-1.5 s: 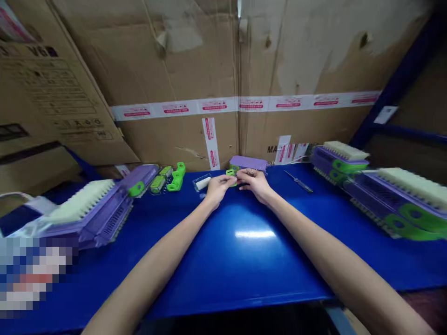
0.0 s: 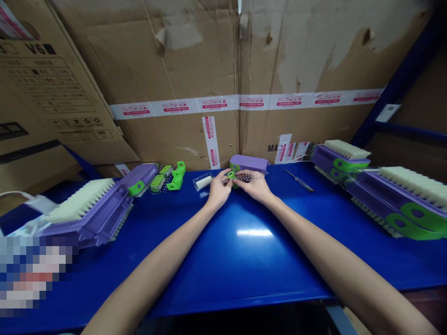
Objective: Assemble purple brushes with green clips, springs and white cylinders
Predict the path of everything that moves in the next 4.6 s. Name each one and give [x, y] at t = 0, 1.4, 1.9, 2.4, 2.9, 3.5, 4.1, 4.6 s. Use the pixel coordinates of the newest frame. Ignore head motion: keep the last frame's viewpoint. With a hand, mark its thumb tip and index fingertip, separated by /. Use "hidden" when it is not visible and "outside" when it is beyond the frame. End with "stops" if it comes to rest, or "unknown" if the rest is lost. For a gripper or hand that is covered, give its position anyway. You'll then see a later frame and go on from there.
green plastic clip: [231, 176] [232, 180] [234, 179] [234, 180] [233, 181] [237, 185] stops
left hand: [233, 181]/[233, 169] [233, 181]/[234, 173] [234, 184]/[237, 172] [235, 186]/[238, 173] [233, 182]/[236, 172] [237, 186]/[239, 174] [237, 188]/[241, 175] [236, 188]/[243, 176]

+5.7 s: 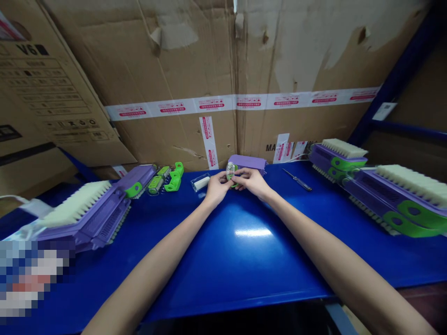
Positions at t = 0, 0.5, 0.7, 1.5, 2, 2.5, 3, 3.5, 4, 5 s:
purple brush with white bristles: [249, 164] [249, 164] [249, 164] [234, 169] [235, 172] [238, 173] [237, 174] [235, 174] stops
green plastic clip: [233, 178] [248, 165] [268, 156] [289, 166] [277, 169] [267, 172] [260, 174] [256, 170] [253, 163] [254, 163]
metal coil spring: [230, 170] [229, 160] [248, 143] [301, 159] [263, 166] [260, 171] hidden hidden hidden hidden
left hand: [238, 179]/[235, 172] [244, 173]/[240, 162] [241, 183]/[237, 163] [232, 179]/[225, 169] [232, 184]/[224, 174] [234, 185]/[226, 173] [230, 184]/[226, 166] stops
right hand: [231, 178]/[233, 175] [248, 155]/[243, 163] [269, 146]/[267, 151] [286, 156]/[287, 159] [273, 159]/[273, 162] [261, 164]/[263, 166] [256, 167]/[255, 168] [253, 165]/[253, 158] stops

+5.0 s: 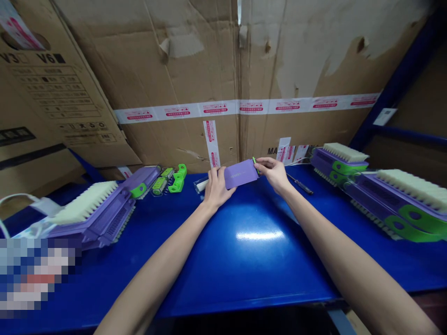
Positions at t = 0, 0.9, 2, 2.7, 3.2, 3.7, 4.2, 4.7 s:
purple brush with white bristles: [239, 173] [238, 173] [244, 166] [257, 166] [250, 167] [245, 170] [241, 173] [245, 169]
green plastic clip: [256, 166] [255, 165] [242, 162] hidden hidden [243, 171] [237, 175] [243, 170]
white cylinder: [202, 185] [202, 185] [202, 185] [212, 181] [204, 177] [197, 178] stops
clear plastic cap: [200, 185] [200, 185] [200, 185] [203, 180] [205, 177] [197, 177] [196, 175] [202, 174]
left hand: [233, 185]/[227, 167] [233, 185]/[225, 167] [229, 183]/[222, 169] [221, 182]/[212, 174] [196, 163]/[203, 172] [189, 170]/[197, 171] [187, 169]/[194, 170] [194, 162]/[198, 172]
right hand: [254, 164]/[256, 161] [253, 165]/[256, 164] [247, 169]/[245, 155] [256, 168]/[274, 147] [250, 174]/[260, 154] [250, 178]/[253, 154] [253, 179]/[249, 158] [251, 177]/[255, 154]

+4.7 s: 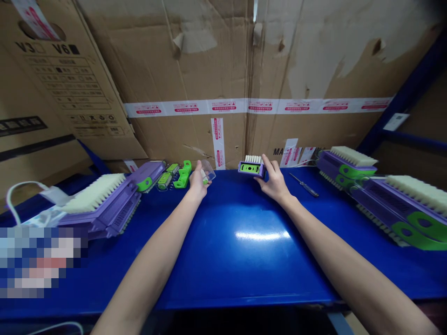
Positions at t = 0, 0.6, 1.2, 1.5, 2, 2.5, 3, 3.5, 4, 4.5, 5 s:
purple brush with white bristles: [251, 167] [254, 169] [250, 170] [250, 171] [250, 171] [251, 172] [249, 174] [246, 177] stops
green plastic clip: [249, 168] [253, 171] [248, 173] [246, 174] [244, 175] [241, 176] [238, 178] hidden hidden hidden hidden
white cylinder: [203, 175] [195, 168] hidden hidden hidden hidden hidden [223, 181] [222, 175] [220, 173] [219, 178]
left hand: [200, 159]/[204, 169] [207, 158]/[200, 164] [216, 172]/[207, 167] [215, 171]/[205, 167] [213, 168]/[204, 167] [212, 168]/[210, 167] [235, 171]/[232, 177] [238, 176]/[227, 174] [236, 183]/[229, 172] [235, 176]/[227, 170] [225, 169]/[224, 167]
right hand: [257, 176]/[262, 153] [262, 176]/[263, 154] [266, 177]/[259, 156] [265, 177]/[257, 158] [265, 176]/[256, 159] [264, 176]/[251, 162] [259, 178]/[247, 165] [246, 186]/[241, 169] [246, 190]/[249, 163] [249, 186]/[241, 166] [251, 185]/[244, 165]

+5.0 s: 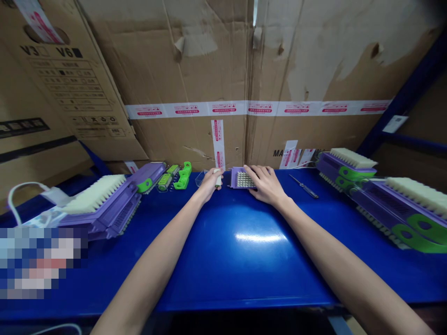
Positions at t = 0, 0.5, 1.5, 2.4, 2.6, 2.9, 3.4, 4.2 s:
white cylinder: [219, 180] [225, 173] [228, 178] [229, 176] [228, 177] [228, 178] [230, 172] [233, 171]
left hand: [225, 170]/[224, 169] [226, 171]/[222, 165] [233, 177]/[228, 168] [227, 166]/[236, 174] [227, 168]/[235, 175] [228, 167]/[236, 174] [218, 158]/[228, 172] [209, 175]/[205, 169]

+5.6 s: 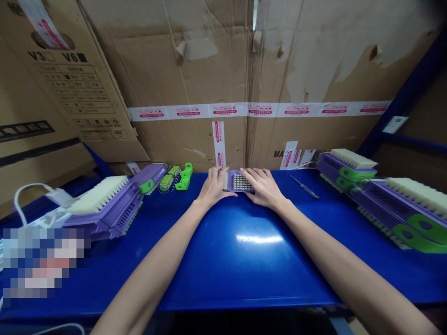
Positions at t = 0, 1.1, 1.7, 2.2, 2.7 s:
left hand: [236, 196]/[229, 167] [241, 188]/[220, 162] [240, 189]/[224, 162] [238, 192]/[226, 169] [231, 188]/[221, 170]
right hand: [246, 190]/[241, 169] [245, 188]/[241, 168] [244, 189]/[240, 171] [245, 189]/[249, 162] [247, 183]/[252, 165]

